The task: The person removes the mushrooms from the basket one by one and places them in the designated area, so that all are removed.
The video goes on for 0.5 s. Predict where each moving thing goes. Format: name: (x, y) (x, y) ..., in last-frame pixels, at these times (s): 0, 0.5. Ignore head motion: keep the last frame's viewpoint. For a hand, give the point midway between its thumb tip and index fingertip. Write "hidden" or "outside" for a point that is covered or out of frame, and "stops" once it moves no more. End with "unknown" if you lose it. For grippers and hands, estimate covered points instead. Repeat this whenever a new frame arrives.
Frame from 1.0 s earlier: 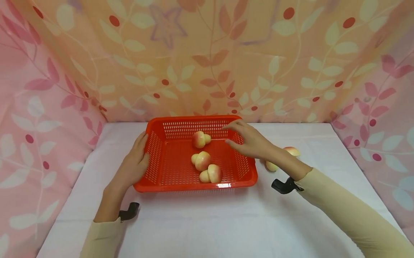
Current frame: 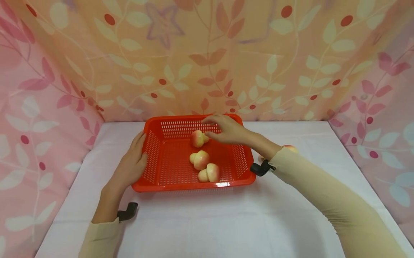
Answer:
right hand: (203, 130) (195, 133)

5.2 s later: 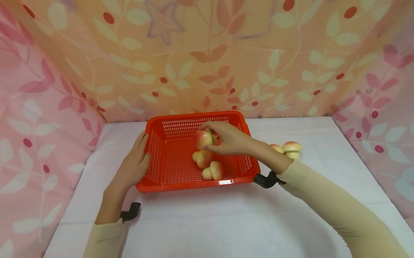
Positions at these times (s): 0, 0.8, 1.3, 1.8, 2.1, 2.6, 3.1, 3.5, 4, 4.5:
red-capped yellow toy mushroom: (205, 139) (215, 142) (220, 144) (235, 145) (246, 144) (262, 148) (277, 153) (285, 155) (299, 156) (308, 156)
right hand: (201, 140) (214, 143) (219, 145) (236, 144) (247, 143) (263, 147) (278, 153) (287, 154) (303, 156) (312, 154)

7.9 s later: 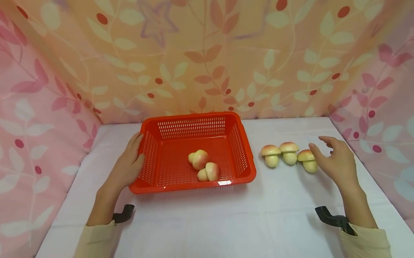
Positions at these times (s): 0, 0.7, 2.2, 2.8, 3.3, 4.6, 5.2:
right hand: (316, 143) (300, 139) (245, 142) (220, 152) (206, 154) (189, 159) (192, 160)

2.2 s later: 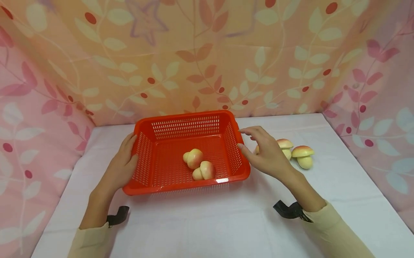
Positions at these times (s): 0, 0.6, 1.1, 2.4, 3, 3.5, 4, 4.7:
red-capped yellow toy mushroom: (193, 158) (193, 158) (193, 158) (191, 159) (190, 158) (188, 158) (187, 159) (184, 154)
right hand: (239, 140) (215, 150) (200, 153) (184, 158) (187, 160) (184, 159) (182, 163) (180, 159)

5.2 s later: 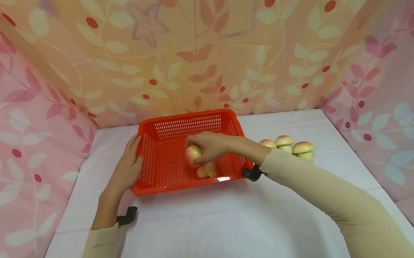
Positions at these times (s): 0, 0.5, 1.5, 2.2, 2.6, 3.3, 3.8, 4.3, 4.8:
red-capped yellow toy mushroom: (193, 154) (196, 154) (222, 153) (224, 150) (221, 149) (231, 150) (241, 147) (251, 147) (258, 148)
right hand: (189, 158) (191, 156) (221, 154) (224, 150) (221, 150) (231, 151) (241, 147) (252, 148) (259, 148)

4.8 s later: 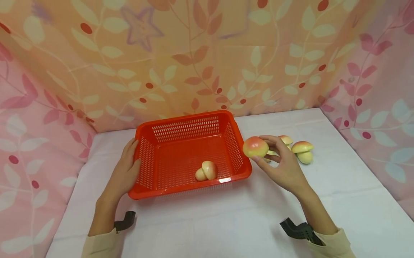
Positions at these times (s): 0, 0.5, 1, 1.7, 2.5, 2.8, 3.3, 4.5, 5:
red-capped yellow toy mushroom: (256, 148) (268, 155) (276, 156) (284, 158) (284, 162) (284, 162) (283, 163) (279, 163) (279, 163)
right hand: (256, 149) (270, 156) (277, 157) (286, 157) (285, 161) (285, 161) (285, 160) (280, 156) (260, 151)

